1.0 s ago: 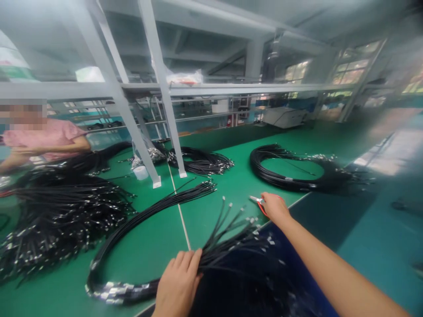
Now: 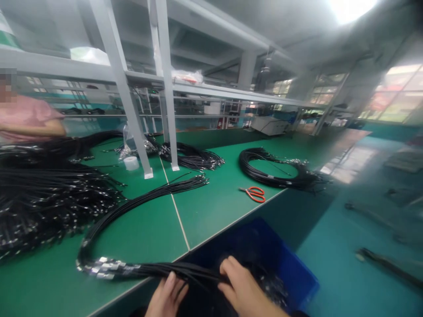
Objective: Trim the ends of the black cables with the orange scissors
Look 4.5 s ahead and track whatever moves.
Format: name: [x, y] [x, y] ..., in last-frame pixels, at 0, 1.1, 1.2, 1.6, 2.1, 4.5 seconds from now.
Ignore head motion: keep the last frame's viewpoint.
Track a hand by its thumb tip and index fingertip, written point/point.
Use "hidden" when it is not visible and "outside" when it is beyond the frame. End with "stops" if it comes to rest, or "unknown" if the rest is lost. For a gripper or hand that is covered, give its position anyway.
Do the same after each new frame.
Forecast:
black cable bundle with white labels: [106, 268] [128, 249] [126, 244] stops
right hand: [226, 290]/[221, 285] outside outside outside [253, 316]/outside outside

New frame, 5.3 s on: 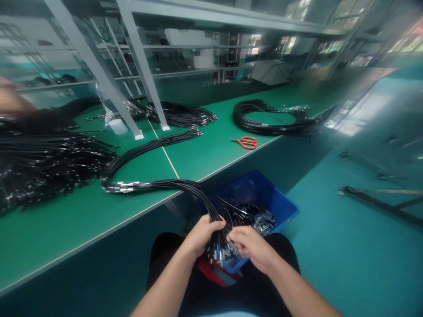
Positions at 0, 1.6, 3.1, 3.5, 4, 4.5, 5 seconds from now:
black cable bundle with white labels: [123, 188] hidden hidden hidden [121, 197] [127, 189] [126, 189]

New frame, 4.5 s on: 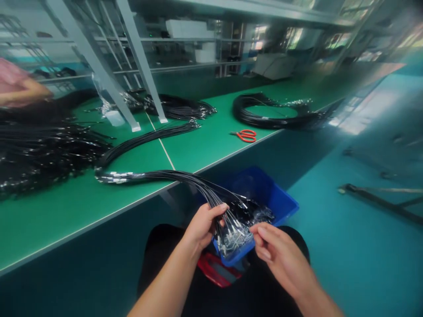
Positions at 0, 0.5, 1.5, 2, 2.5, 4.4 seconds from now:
black cable bundle with white labels: [118, 177] [116, 178] [115, 179] [112, 180] [109, 181] [122, 184]
left hand: [228, 206]/[227, 210] [225, 210]/[224, 212] [225, 217]/[224, 219] unknown
right hand: [260, 227]/[254, 232] [234, 216]/[238, 226] [241, 224]/[249, 239] unknown

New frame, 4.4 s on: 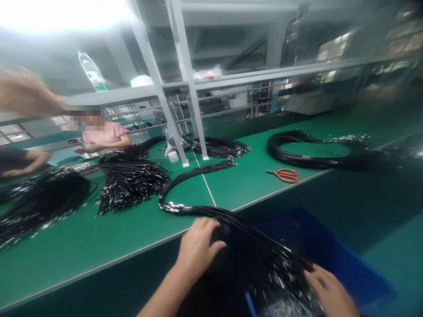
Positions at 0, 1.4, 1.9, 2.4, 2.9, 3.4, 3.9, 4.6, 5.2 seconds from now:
black cable bundle with white labels: [176, 208] [137, 274] [160, 237] [147, 233] [146, 223] [143, 227] [144, 224] [147, 223] [147, 222]
right hand: [306, 269]/[307, 273] [306, 221]/[304, 214] unknown

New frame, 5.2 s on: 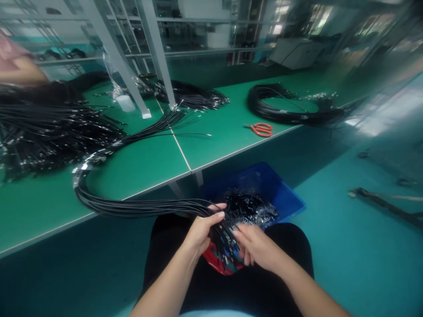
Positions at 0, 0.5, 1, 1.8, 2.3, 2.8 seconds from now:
black cable bundle with white labels: [79, 188] [71, 187] [73, 190] stops
left hand: [225, 215]/[225, 210] [213, 204]/[212, 204] [220, 210]/[218, 210] [221, 213]/[219, 213] [220, 212]/[217, 215] [222, 217]/[219, 217]
right hand: [234, 230]/[236, 243] [250, 238]/[251, 251] [232, 228]/[239, 239] [231, 226]/[239, 235] [229, 229]/[238, 239] [239, 228]/[240, 239]

